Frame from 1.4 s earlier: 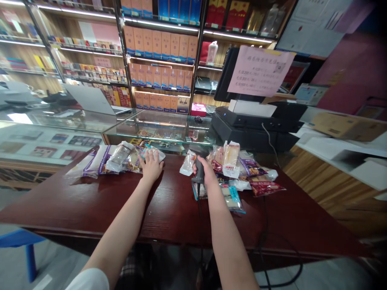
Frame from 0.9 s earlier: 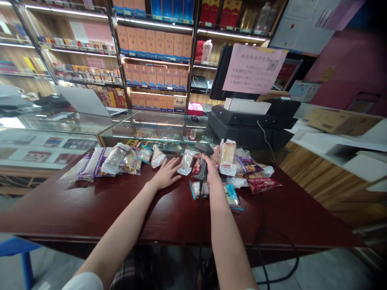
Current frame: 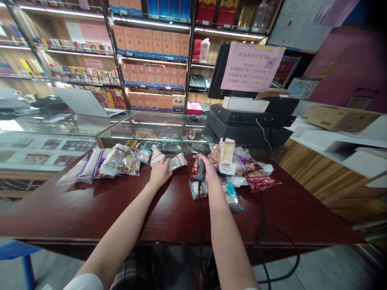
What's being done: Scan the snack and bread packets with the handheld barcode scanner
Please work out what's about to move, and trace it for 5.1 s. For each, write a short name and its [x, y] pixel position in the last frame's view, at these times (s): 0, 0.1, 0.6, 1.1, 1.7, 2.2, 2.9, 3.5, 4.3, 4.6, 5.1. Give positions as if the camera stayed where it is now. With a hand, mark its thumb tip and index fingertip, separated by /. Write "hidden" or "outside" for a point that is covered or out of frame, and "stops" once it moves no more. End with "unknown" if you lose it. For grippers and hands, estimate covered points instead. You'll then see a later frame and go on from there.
black handheld barcode scanner: [201, 163] [201, 162] [191, 170] [190, 169] [191, 168] [192, 168] [201, 164] [231, 188] [202, 179] [194, 183] [192, 185]
small white-edged bread packet: [177, 162] [174, 158] [164, 153] [164, 153] [158, 151] [151, 154] [146, 160] stops
teal-edged clear snack packet: [198, 189] [198, 189] [198, 189] [198, 189] [198, 189] [198, 189] [198, 189] [208, 188] [166, 161] [164, 165] [162, 166]
left hand: [171, 170]/[170, 160] [167, 167]/[169, 156] [156, 161]/[159, 151] [156, 163]/[158, 150] [155, 160]/[150, 149] [159, 160]/[158, 151] [170, 166]/[170, 158] [204, 191]/[201, 180] [166, 167]/[161, 156] [163, 173]/[158, 162] [163, 175]/[158, 164]
right hand: [199, 153]/[195, 157] [199, 153]/[195, 157] [185, 161]/[186, 162] [184, 160]/[185, 164] [185, 159]/[186, 161] [186, 159]/[187, 160] [197, 155]/[195, 158] [228, 178]/[224, 181] [196, 171]/[196, 170] [189, 174]/[188, 175] [188, 177]/[185, 181]

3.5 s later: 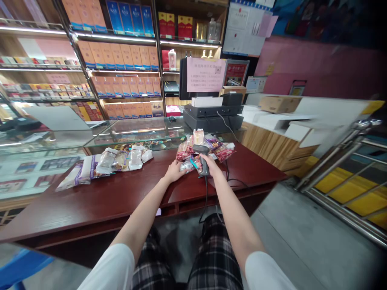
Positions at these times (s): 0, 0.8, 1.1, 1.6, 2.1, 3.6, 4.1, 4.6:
black handheld barcode scanner: [203, 160] [182, 159] [177, 164] [176, 166] [175, 168] [176, 166] [178, 164] [182, 160]
teal-edged clear snack packet: [189, 165] [154, 153] [152, 157] [151, 159] [150, 158] [121, 160] stops
red and clear snack bag: [184, 151] [184, 151] [184, 151] [184, 151] [184, 151] [184, 151] [184, 151] [169, 153]
left hand: [187, 170]/[184, 164] [154, 159]/[149, 151] [152, 165]/[147, 157] [153, 166]/[148, 159] [150, 166]/[144, 159] [133, 167]/[131, 160] [137, 161]/[135, 154] [171, 162]/[163, 154]
right hand: [200, 154]/[198, 158] [176, 153]/[177, 154] [172, 157]/[172, 159] [172, 161]/[171, 164] [171, 162]/[170, 165] [172, 160]/[170, 164] [175, 158]/[173, 160] [180, 154]/[178, 157]

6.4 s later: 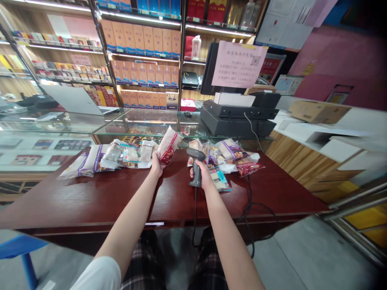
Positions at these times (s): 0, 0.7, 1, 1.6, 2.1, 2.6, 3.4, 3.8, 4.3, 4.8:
red and clear snack bag: [168, 146] [170, 148] [170, 148] [154, 143] [133, 144] [131, 147] stops
white bread packet with red print: [195, 146] [195, 146] [195, 146] [195, 146] [195, 146] [195, 146] [180, 154] [174, 154] [168, 155] [167, 148]
left hand: [157, 153]/[164, 150] [157, 153]/[165, 151] [158, 153]/[165, 151] [151, 147]/[147, 144] [146, 150]/[134, 143] [177, 161]/[174, 151] [172, 161]/[172, 163] [174, 163]/[173, 151] [171, 163]/[164, 155] [163, 150]/[166, 151]

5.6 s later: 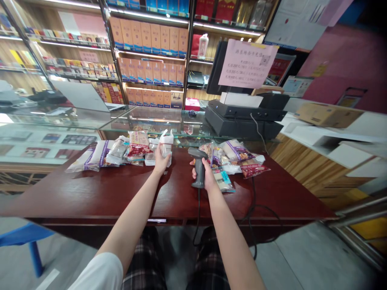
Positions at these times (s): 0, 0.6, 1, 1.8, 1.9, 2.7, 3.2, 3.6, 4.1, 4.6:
black handheld barcode scanner: [199, 168] [196, 170] [196, 170] [197, 170] [197, 170] [198, 169] [198, 169] [199, 169] [203, 167] [227, 167]
white bread packet with red print: [166, 146] [169, 144] [171, 146] [172, 146] [172, 146] [147, 137] [151, 139] [153, 141] [159, 148] [159, 154]
left hand: [171, 153]/[161, 142] [168, 155]/[164, 144] [169, 154]/[168, 146] [169, 156]/[168, 146] [169, 156]/[167, 146] [157, 151]/[146, 141] [162, 153]/[154, 140] [164, 154]/[157, 142] [170, 156]/[170, 146] [190, 169]/[194, 157]
right hand: [203, 158]/[192, 164] [198, 159]/[188, 167] [198, 159]/[190, 167] [198, 159]/[192, 165] [199, 159]/[191, 166] [201, 158]/[190, 165] [201, 158]/[191, 165] [202, 158]/[193, 164] [206, 158]/[199, 162] [230, 156]/[220, 160]

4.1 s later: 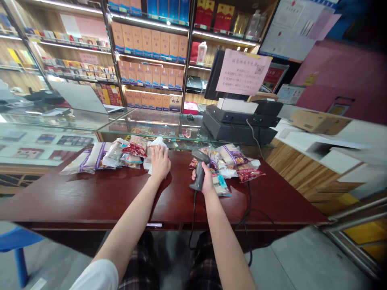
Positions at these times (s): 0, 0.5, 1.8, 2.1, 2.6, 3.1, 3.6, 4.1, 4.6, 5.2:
black handheld barcode scanner: [200, 171] [223, 171] [220, 171] [220, 172] [218, 171] [200, 163] [194, 162] stops
white bread packet with red print: [157, 151] [158, 163] stops
red and clear snack bag: [198, 160] [198, 160] [201, 163] [193, 165] [186, 150] [167, 142] [163, 142] [167, 143] [161, 139] [149, 143]
left hand: [168, 159]/[168, 150] [187, 173]/[191, 161] [191, 176]/[194, 167] [191, 176]/[183, 167] [179, 159]/[180, 156] [161, 151]/[166, 147] [154, 149]/[159, 145] [157, 150]/[160, 148] [153, 148]/[158, 145] [156, 150]/[152, 146]
right hand: [203, 162]/[196, 166] [227, 160]/[217, 164] [220, 161]/[213, 166] [220, 161]/[213, 167] [219, 162]/[212, 166] [200, 153]/[196, 155] [196, 155]/[192, 155] stops

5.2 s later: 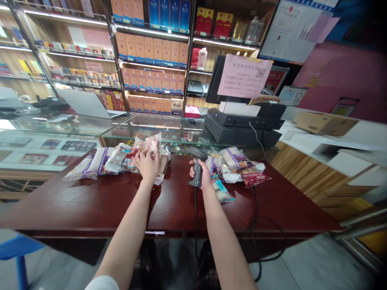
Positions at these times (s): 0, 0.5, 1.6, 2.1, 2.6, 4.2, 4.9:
black handheld barcode scanner: [198, 168] [198, 168] [204, 169] [218, 168] [215, 170] [206, 172] hidden
teal-edged clear snack packet: [221, 190] [221, 190] [196, 174] [192, 174] [182, 163] [174, 153] [151, 147]
left hand: [159, 154]/[154, 150] [167, 158]/[158, 148] [191, 179]/[192, 169] [189, 174]/[185, 166] [171, 158]/[177, 160] [165, 155]/[173, 154] [154, 156]/[153, 145]
right hand: [199, 160]/[195, 162] [198, 160]/[195, 161] [204, 159]/[200, 164] [218, 160]/[216, 163] [214, 160]/[209, 166] [206, 162]/[199, 169] unknown

